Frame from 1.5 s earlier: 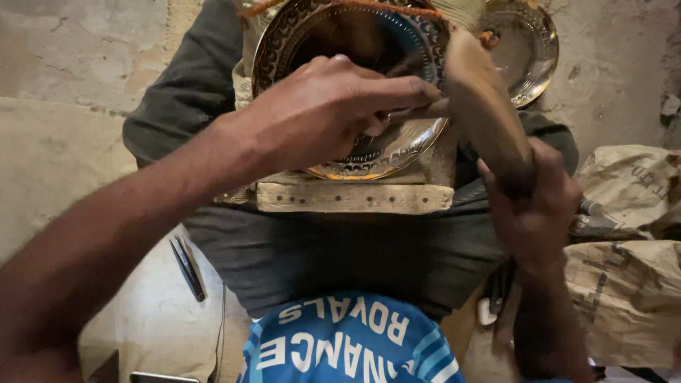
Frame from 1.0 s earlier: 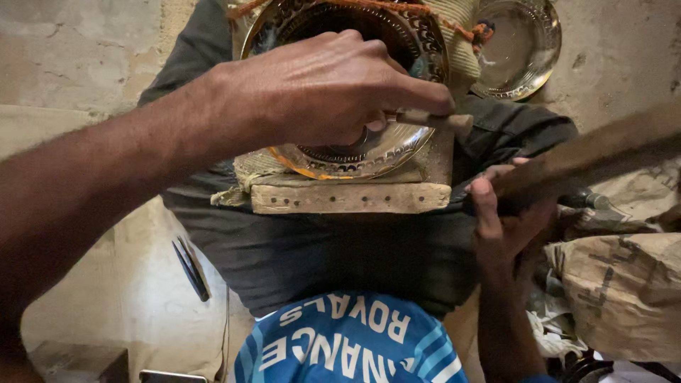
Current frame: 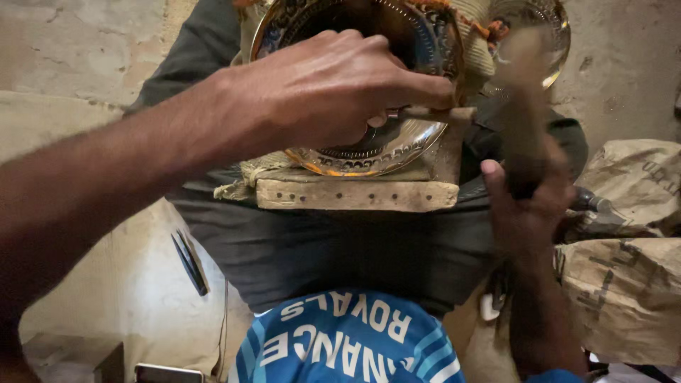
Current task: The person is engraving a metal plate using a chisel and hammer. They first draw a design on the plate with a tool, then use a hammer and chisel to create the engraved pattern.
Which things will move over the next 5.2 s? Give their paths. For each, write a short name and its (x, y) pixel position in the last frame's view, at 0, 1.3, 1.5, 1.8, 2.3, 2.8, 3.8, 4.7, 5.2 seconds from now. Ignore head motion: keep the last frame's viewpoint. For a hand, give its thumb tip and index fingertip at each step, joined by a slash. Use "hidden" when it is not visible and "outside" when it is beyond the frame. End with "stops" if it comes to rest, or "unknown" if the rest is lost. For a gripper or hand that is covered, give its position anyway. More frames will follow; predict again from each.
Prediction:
metal engraving chisel: (428, 114) (336, 89) (393, 72) (403, 83) (322, 58) (354, 55) (418, 113) (317, 70) (295, 79)
wooden mallet stick: (524, 115) (405, 35) (513, 35) (561, 67) (505, 51) (461, 28) (569, 133) (387, 18) (392, 20)
left hand: (376, 101)/(447, 99) (358, 95)/(345, 34) (362, 104)/(392, 45) (344, 104)/(416, 56) (342, 86)/(307, 28) (339, 80)/(346, 17) (362, 105)/(438, 93) (332, 97)/(301, 54) (327, 99)/(282, 63)
right hand: (491, 166)/(530, 149) (548, 71)/(540, 26) (543, 76)/(578, 29) (510, 121)/(539, 98) (543, 97)/(572, 63) (527, 77)/(557, 31) (480, 169)/(518, 152) (523, 47)/(523, 30) (483, 57)/(493, 35)

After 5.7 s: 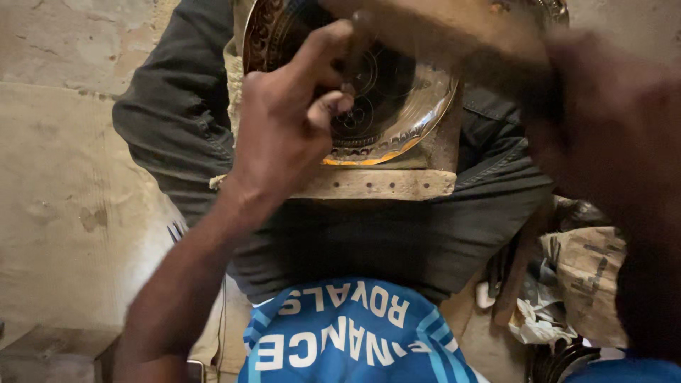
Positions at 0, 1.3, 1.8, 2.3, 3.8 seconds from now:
metal engraving chisel: (354, 53) (415, 145) (414, 129) (290, 88) (411, 119)
wooden mallet stick: (458, 43) (467, 208) (465, 190) (470, 64) (529, 156)
left hand: (334, 89)/(350, 23) (363, 118)/(441, 133) (377, 105)/(440, 115) (324, 107)/(274, 68) (362, 115)/(436, 105)
right hand: (524, 101)/(549, 58) (415, 251)/(450, 235) (436, 245)/(468, 228) (516, 123)/(547, 83) (471, 222)/(509, 193)

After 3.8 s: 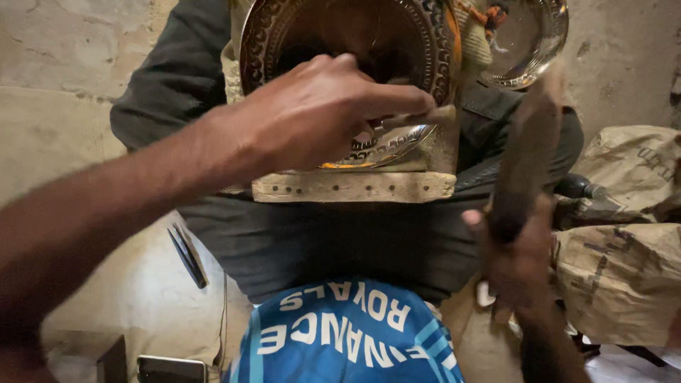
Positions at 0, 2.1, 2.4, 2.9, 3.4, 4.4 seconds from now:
metal engraving chisel: (410, 119) (298, 91) (342, 82) (408, 121) (428, 152) (313, 98)
wooden mallet stick: (529, 154) hidden (437, 39) (531, 155) (479, 151) (450, 23)
left hand: (361, 115)/(435, 104) (324, 118)/(283, 72) (337, 115)/(337, 55) (364, 126)/(432, 111) (384, 139)/(445, 137) (346, 117)/(314, 84)
right hand: (471, 221)/(509, 192) (529, 58)/(539, 4) (548, 83)/(563, 32) (485, 194)/(523, 169) (468, 202)/(504, 180) (578, 23)/(562, 8)

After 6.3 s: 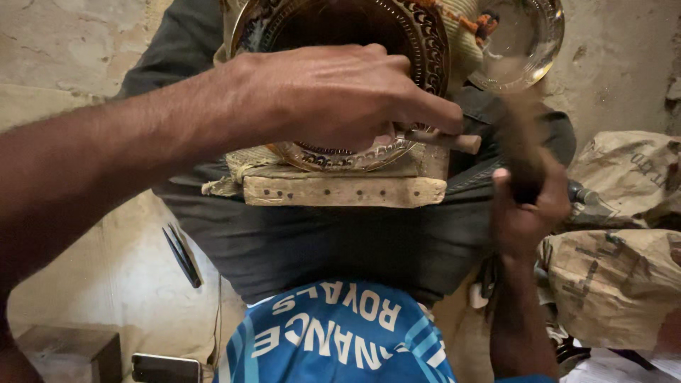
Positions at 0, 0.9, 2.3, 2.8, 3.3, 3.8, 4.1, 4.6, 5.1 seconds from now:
metal engraving chisel: (436, 138) (340, 73) (408, 107) (432, 150) (423, 106) (333, 73) (317, 82) (304, 79) (296, 38)
wooden mallet stick: (519, 133) (513, 7) (487, 105) (603, 204) (518, 110) (444, 14) (483, 33) (552, 68) (627, 105)
left hand: (384, 122)/(441, 128) (350, 110)/(338, 53) (379, 105)/(436, 80) (384, 120)/(447, 138) (377, 93)/(440, 97) (352, 98)/(334, 55) (347, 106)/(306, 70) (341, 96)/(300, 74) (336, 77)/outside
right hand: (500, 169)/(534, 151) (553, 70)/(569, 30) (517, 143)/(549, 130) (498, 173)/(532, 167) (527, 122)/(567, 95) (562, 64)/(573, 41) (557, 62)/(570, 39) (556, 62)/(572, 39) (540, 148)/(577, 140)

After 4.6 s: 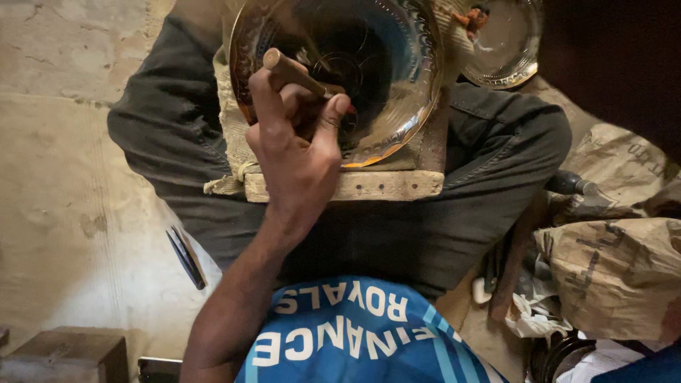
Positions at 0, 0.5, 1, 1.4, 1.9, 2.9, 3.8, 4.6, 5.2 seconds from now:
metal engraving chisel: (302, 80) (293, 39) (425, 99) (428, 122) (420, 83) hidden (419, 110) (366, 104) (327, 100)
wooden mallet stick: (547, 63) (622, 97) (547, 128) (580, 165) (567, 73) (348, 50) (490, 139) (568, 91) (470, 2)
left hand: (340, 96)/(299, 75) (334, 76)/outside (375, 92)/(437, 86) (372, 106)/(441, 105) (372, 80)/(429, 73) (348, 92)/(322, 64) (369, 95)/(434, 100) (331, 36)/(339, 4) (356, 124)/(321, 83)
right hand: (550, 56)/(565, 34) (538, 143)/(574, 133) (502, 163)/(537, 150) (504, 146)/(530, 140) (515, 120)/(548, 99) (494, 60)/(509, 16) (487, 167)/(519, 151) (499, 130)/(535, 123) (459, 74)/(488, 27)

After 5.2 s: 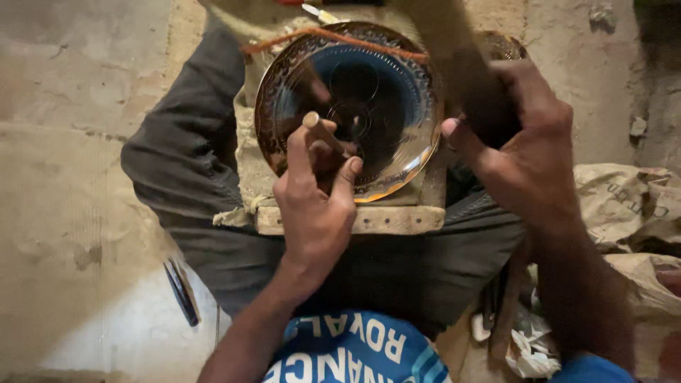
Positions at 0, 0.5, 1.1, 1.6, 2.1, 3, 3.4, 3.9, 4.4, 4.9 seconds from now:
metal engraving chisel: (330, 138) (324, 141) (390, 131) (441, 174) (430, 151) (340, 119) (398, 118) (437, 168) (447, 171) (413, 125)
wooden mallet stick: (460, 59) (337, 65) (494, 107) (503, 166) (504, 178) (446, 40) (529, 68) (510, 173) (584, 201) (509, 106)
left hand: (356, 160)/(326, 122) (353, 159)/(308, 119) (377, 155)/(402, 101) (393, 165)/(458, 160) (390, 157)/(453, 141) (357, 146)/(330, 99) (373, 143)/(403, 94) (390, 154)/(458, 151) (394, 150)/(471, 148) (376, 140)/(429, 111)
right hand: (452, 118)/(476, 80) (472, 59)/(457, 30) (557, 128)/(573, 112) (500, 198)/(533, 184) (503, 183)/(538, 155) (503, 72)/(504, 40) (540, 107)/(561, 77) (513, 182)/(545, 164) (515, 185)/(547, 177) (522, 135)/(554, 103)

